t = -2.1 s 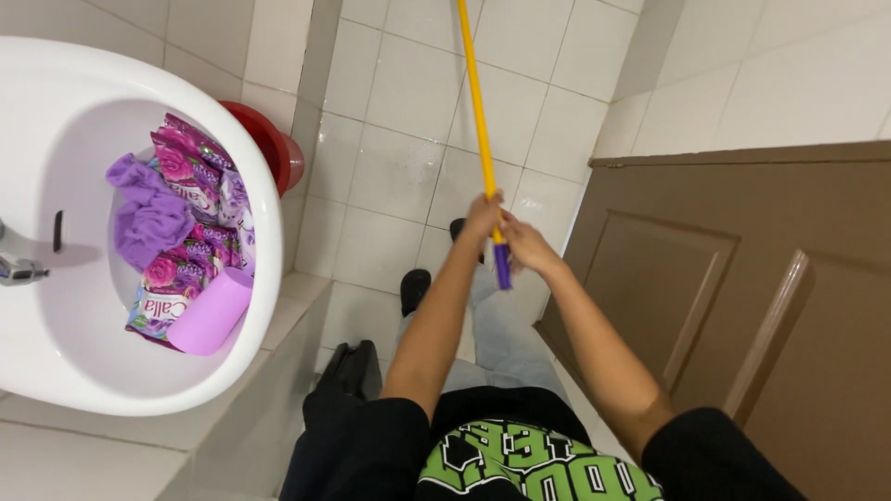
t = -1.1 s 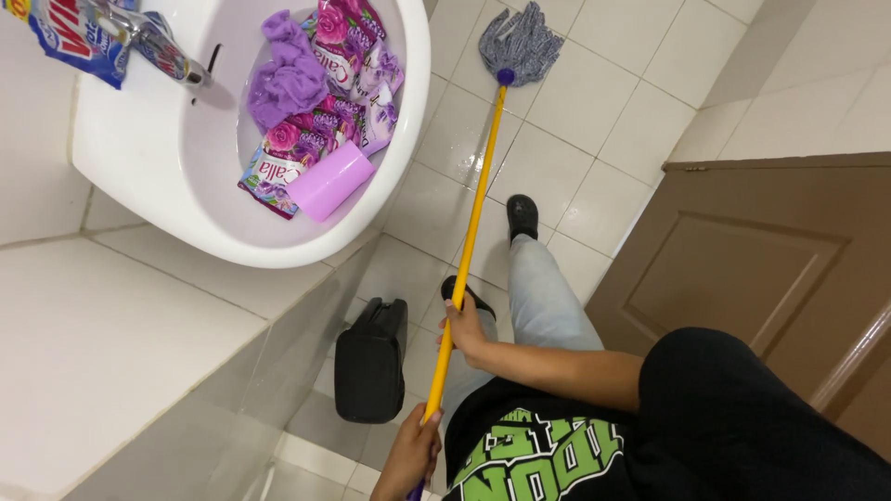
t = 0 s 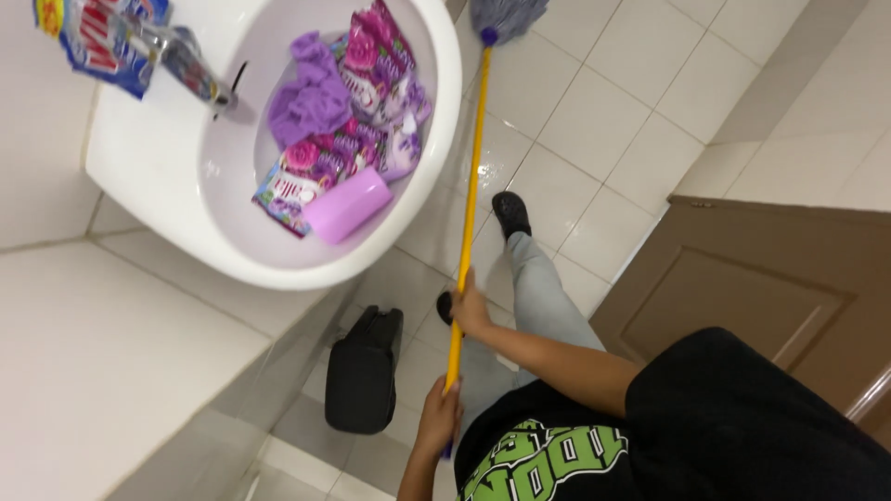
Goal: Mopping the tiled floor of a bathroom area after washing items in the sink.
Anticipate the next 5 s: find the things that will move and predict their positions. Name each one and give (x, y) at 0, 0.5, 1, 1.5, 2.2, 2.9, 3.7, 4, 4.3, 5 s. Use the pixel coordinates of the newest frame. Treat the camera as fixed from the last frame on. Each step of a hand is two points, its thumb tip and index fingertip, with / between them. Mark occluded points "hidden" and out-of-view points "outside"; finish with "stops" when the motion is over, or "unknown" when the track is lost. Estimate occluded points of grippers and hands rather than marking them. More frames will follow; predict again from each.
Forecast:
string mop with yellow handle: (472, 195) (456, 194) (545, 89) (444, 306) (442, 250) (395, 374) (443, 400) (469, 297) (475, 308) (450, 396)
left hand: (457, 380)/(464, 381) (431, 362)/(426, 348) (532, 206)/(531, 215) outside (438, 452)/(444, 440) outside outside (474, 432)/(476, 424) (475, 422)/(475, 415) outside
right hand: (454, 289)/(471, 265) (445, 321)/(455, 295) (533, 226)/(543, 209) (425, 383)/(439, 341) (442, 296)/(443, 298) (399, 430)/(415, 379) (436, 458)/(455, 412) (462, 324)/(475, 298) (482, 339)/(463, 316) outside

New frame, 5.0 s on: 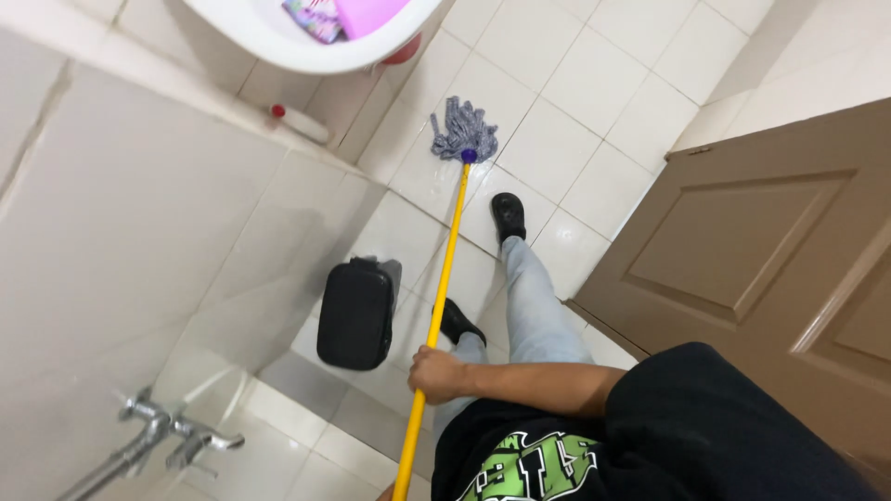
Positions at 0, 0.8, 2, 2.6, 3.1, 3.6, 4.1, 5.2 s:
string mop with yellow handle: (443, 292) outside outside (691, 11) outside outside (700, 112) (605, 198)
left hand: (414, 477)/(404, 454) (547, 76)/(544, 86) (610, 67)/(604, 77) (637, 134)/(626, 134) (694, 73)/(694, 66) (716, 53)/(704, 52) (677, 106)/(666, 105) (589, 299)/(585, 298)
right hand: (430, 390)/(429, 387) (534, 65)/(538, 47) (607, 123)/(629, 82) (647, 112)/(623, 123) (718, 68)/(696, 75) (756, 36)/(740, 51) (697, 248)/(683, 266) (553, 375)/(539, 390)

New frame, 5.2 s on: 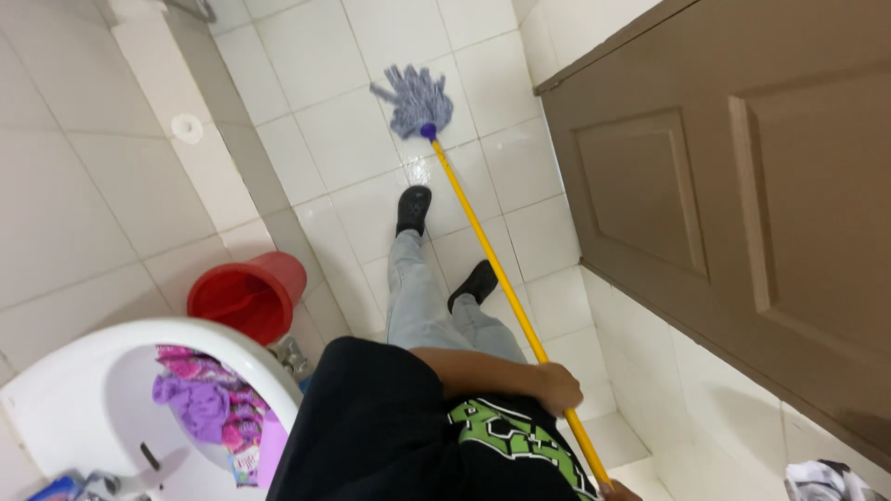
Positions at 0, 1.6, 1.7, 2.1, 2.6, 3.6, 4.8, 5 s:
string mop with yellow handle: (497, 267) (521, 272) (515, 234) outside (483, 86) outside (474, 69) outside
left hand: (556, 409)/(554, 403) (540, 385)/(543, 378) (537, 341)/(541, 333) (506, 127)/(518, 98) (531, 235)/(538, 226) (489, 121)/(499, 91) (526, 178)/(543, 151) (509, 102)/(520, 69)

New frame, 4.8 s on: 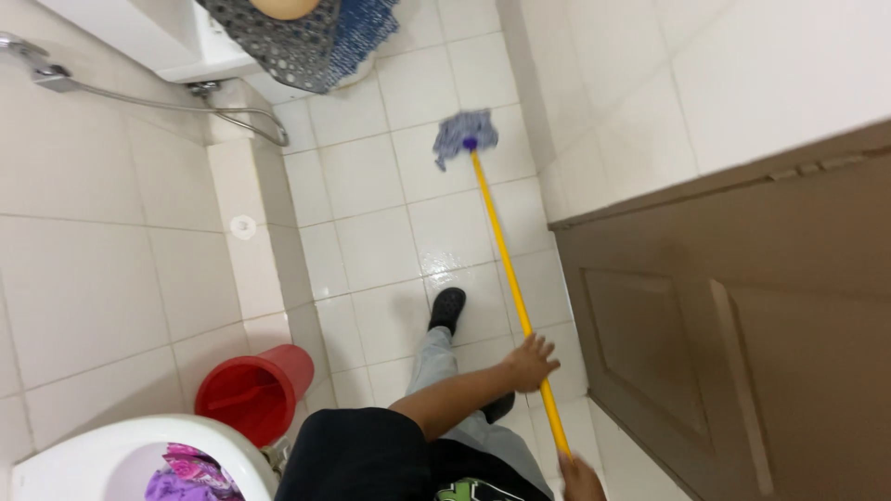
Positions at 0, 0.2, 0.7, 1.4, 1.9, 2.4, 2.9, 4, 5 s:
string mop with yellow handle: (510, 271) (502, 174) (497, 232) (427, 291) (426, 290) (457, 351) (349, 296) outside (309, 483)
left hand: (538, 386)/(557, 362) (535, 314)/(550, 289) (545, 354)/(546, 351) (486, 378)/(487, 374) (486, 384)/(486, 375) (528, 478)/(526, 470) (406, 343)/(393, 328) outside outside
right hand: (554, 420)/(552, 439) (532, 315)/(532, 330) (556, 395)/(561, 408) (503, 445)/(514, 455) (504, 449)/(516, 462) unknown

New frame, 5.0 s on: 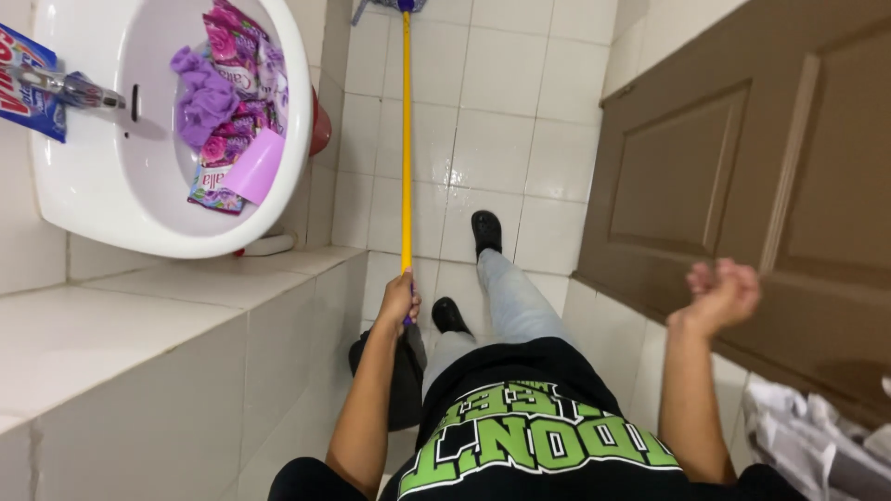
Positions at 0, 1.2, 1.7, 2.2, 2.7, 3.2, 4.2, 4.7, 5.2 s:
string mop with yellow handle: (406, 153) (426, 247) (420, 251) (458, 189) (488, 182) (463, 207) (467, 161) (499, 141) (533, 142)
left hand: (408, 268)/(414, 287) (392, 401)/(394, 424) (397, 398)/(398, 420) (460, 310)/(471, 323) (512, 313)/(518, 324) (488, 345)/(495, 355) (505, 317)/(504, 327) (528, 281)/(527, 291) (570, 285)/(566, 283)
right hand: (725, 269)/(735, 272) outside/(884, 321) (480, 298)/(479, 289) (518, 276)/(516, 277) (647, 287)/(634, 258) (510, 254)/(516, 244) (465, 243)/(475, 241) (493, 227)/(496, 231) (529, 241)/(530, 242)

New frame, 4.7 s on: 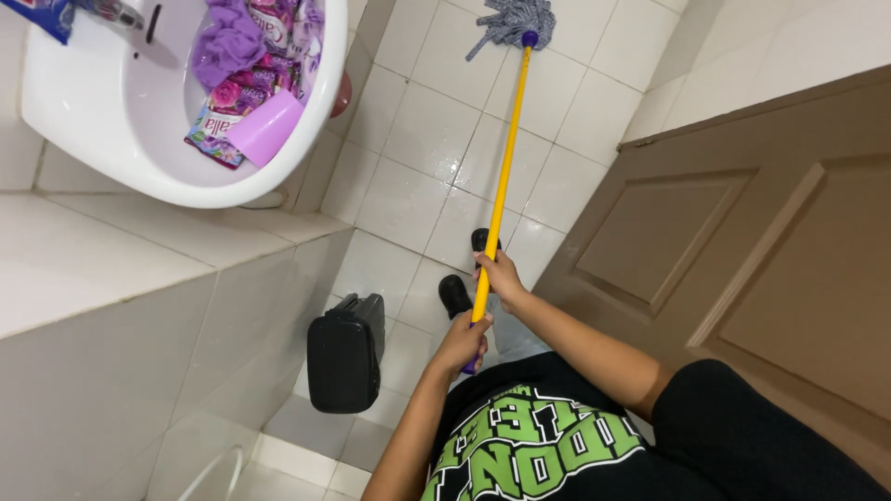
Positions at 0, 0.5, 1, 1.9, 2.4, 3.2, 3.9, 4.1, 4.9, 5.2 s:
string mop with yellow handle: (505, 174) (537, 185) (621, 129) (631, 267) (595, 370) (561, 430) (504, 484) (544, 422) (501, 404) (495, 358)
left hand: (493, 313)/(490, 323) (532, 329)/(529, 326) (586, 269)/(585, 261) (575, 324)/(569, 305) (562, 414)/(588, 391) (530, 457)/(536, 446) outside (517, 443)/(522, 436) (489, 439)/(488, 433) (491, 375)/(492, 357)
right hand: (476, 253)/(479, 257) (507, 277)/(507, 278) (571, 212)/(569, 217) (597, 373)/(593, 362) (554, 497)/(557, 479) outside outside outside outside outside/(482, 493)

